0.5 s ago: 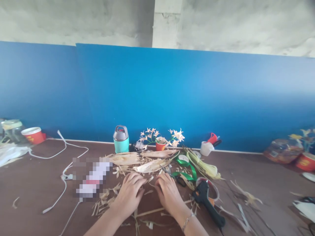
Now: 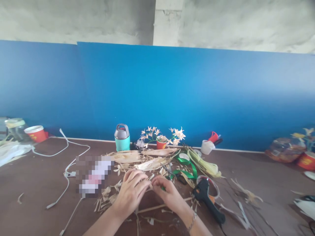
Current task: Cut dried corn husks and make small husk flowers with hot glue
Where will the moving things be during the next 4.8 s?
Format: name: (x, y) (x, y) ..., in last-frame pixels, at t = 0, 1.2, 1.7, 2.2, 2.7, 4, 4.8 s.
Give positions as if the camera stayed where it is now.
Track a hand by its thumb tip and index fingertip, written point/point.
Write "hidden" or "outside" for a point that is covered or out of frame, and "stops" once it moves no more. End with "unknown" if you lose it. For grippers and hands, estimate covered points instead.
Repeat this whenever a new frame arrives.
thin wooden stick: (163, 206) (164, 206) (162, 193) (168, 193) (172, 196) (166, 193) (169, 194)
small corn husk petal piece: (151, 179) (143, 174) (141, 175) (141, 174) (144, 174) (144, 175) (141, 175)
left hand: (147, 184)/(151, 185) (140, 175)/(140, 181) (142, 179)/(144, 182) (143, 179)/(142, 188) (143, 178)/(143, 187) (146, 179)/(149, 183) (142, 181)/(141, 188)
right hand: (154, 183)/(154, 191) (160, 211)/(156, 209) (153, 185)/(148, 175) (157, 190)/(145, 174) (162, 188)/(149, 169) (152, 183)/(146, 178) (157, 192)/(143, 176)

